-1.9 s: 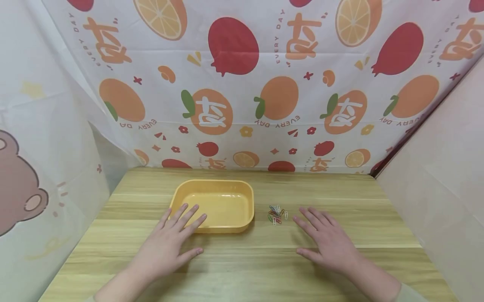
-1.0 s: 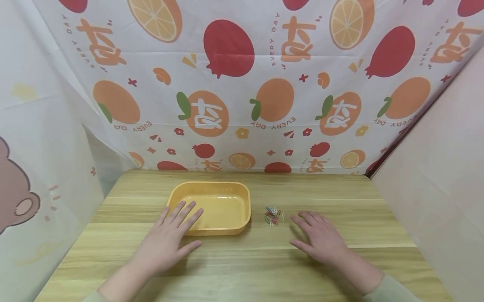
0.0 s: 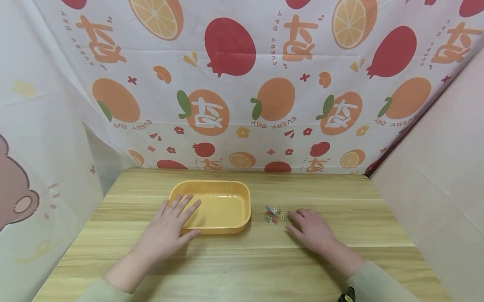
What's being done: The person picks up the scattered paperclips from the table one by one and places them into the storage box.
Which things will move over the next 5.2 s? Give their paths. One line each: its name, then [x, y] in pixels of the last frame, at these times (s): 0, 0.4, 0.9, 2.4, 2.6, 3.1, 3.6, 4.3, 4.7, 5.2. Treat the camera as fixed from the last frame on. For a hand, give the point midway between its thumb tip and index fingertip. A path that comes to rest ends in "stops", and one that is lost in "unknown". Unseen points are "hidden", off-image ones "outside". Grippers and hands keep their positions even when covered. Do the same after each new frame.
white paperclip: [282, 215] [282, 215] [282, 215] [282, 213] [279, 216] [280, 217] [279, 216] [279, 212] [277, 209] [275, 209]
right hand: [275, 221] [271, 220] [270, 216] [269, 217] [269, 220] [268, 221] [269, 219] [270, 215] [267, 213] [263, 211]

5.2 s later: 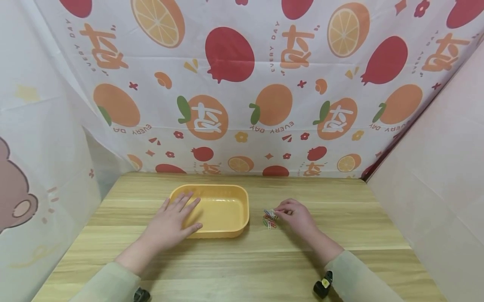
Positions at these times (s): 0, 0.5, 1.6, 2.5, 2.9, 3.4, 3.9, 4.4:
white paperclip: [273, 211] [267, 210] [238, 204] [220, 207] [216, 215] [209, 221] stops
right hand: [262, 214] [257, 213] [227, 205] [207, 209] [203, 217] [199, 221] [198, 219] [196, 215]

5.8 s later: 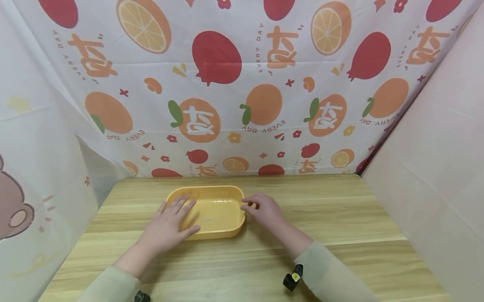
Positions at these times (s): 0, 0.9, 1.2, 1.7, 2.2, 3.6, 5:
right hand: [228, 205] [264, 219] [265, 219] [262, 216] [260, 216] [264, 220] [261, 213]

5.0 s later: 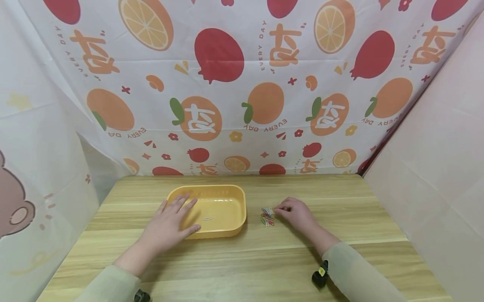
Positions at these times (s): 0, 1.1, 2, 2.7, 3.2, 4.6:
red paperclip: [274, 210] [226, 202] [207, 211] stops
right hand: [262, 212] [214, 204] [195, 214] [196, 218] [196, 217] [203, 205]

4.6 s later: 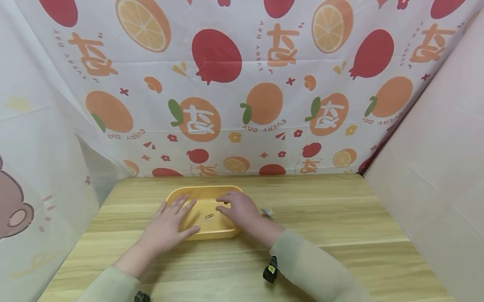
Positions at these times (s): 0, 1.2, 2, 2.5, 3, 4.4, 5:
right hand: [203, 206] [265, 212] [261, 212] stops

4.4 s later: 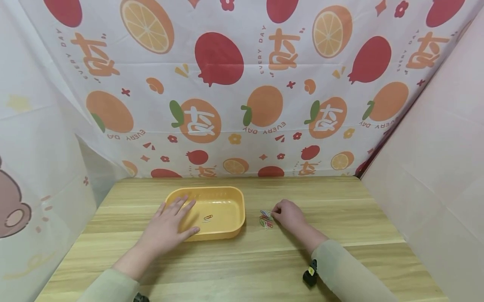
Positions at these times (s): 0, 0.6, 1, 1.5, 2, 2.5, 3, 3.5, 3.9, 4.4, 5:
pale paperclip: [270, 212] [271, 212] [270, 210] [264, 205] [248, 200] [216, 202] [209, 207] [209, 220] stops
right hand: [260, 216] [260, 215] [260, 213] [253, 207] [236, 201] [205, 204] [197, 208] [198, 222] [199, 224] [199, 225] [196, 221]

